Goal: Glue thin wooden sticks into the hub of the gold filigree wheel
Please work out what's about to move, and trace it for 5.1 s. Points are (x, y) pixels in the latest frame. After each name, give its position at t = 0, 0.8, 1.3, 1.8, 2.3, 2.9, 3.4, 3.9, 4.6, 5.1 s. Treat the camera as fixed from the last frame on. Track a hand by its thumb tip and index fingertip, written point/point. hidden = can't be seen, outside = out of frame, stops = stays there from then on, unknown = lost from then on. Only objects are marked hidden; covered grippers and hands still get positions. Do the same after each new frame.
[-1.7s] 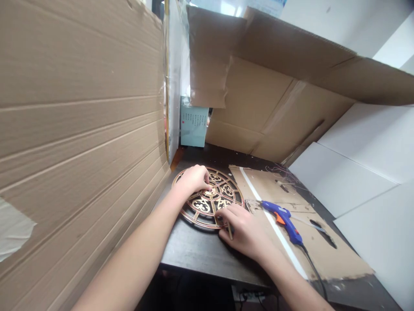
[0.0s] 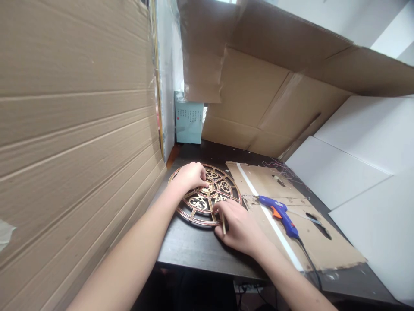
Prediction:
thin wooden stick: (223, 224) (222, 224) (224, 224) (216, 205) (214, 209) (223, 192) (220, 165) (213, 172) stops
right hand: (222, 225)/(213, 215) (221, 225)/(213, 218) (221, 227)/(210, 214) (210, 211)/(207, 199) (206, 220)/(208, 208) (212, 200)/(215, 186) (213, 165)/(211, 177) (207, 176)/(206, 180) (206, 180)/(206, 186) (207, 181)/(207, 185)

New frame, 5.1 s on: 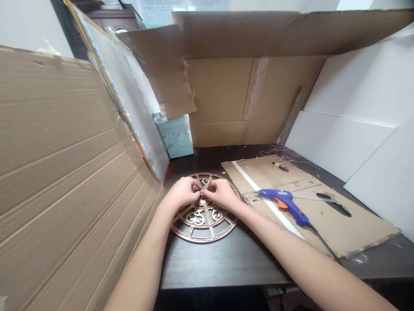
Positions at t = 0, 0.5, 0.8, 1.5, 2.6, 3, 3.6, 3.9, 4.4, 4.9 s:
left hand: (205, 192)/(200, 192) (204, 190)/(199, 191) (202, 184)/(197, 185) (204, 189)/(201, 189) stops

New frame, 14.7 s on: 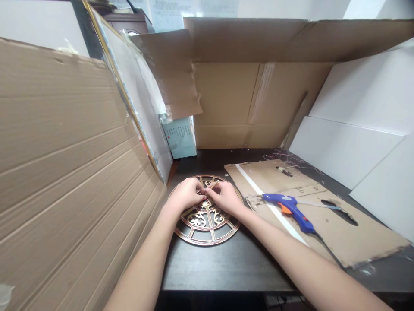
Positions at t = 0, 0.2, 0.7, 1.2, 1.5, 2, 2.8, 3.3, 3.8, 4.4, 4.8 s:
thin wooden stick: (212, 185) (214, 185) (214, 183) (214, 183) (215, 182) (216, 181) (219, 178) (217, 179) stops
right hand: (208, 190)/(205, 195) (208, 189)/(205, 194) (208, 189)/(205, 194) (209, 189)/(205, 193) (209, 188)/(206, 193) (209, 186)/(208, 193) (210, 180)/(209, 184) (208, 180)/(205, 183) stops

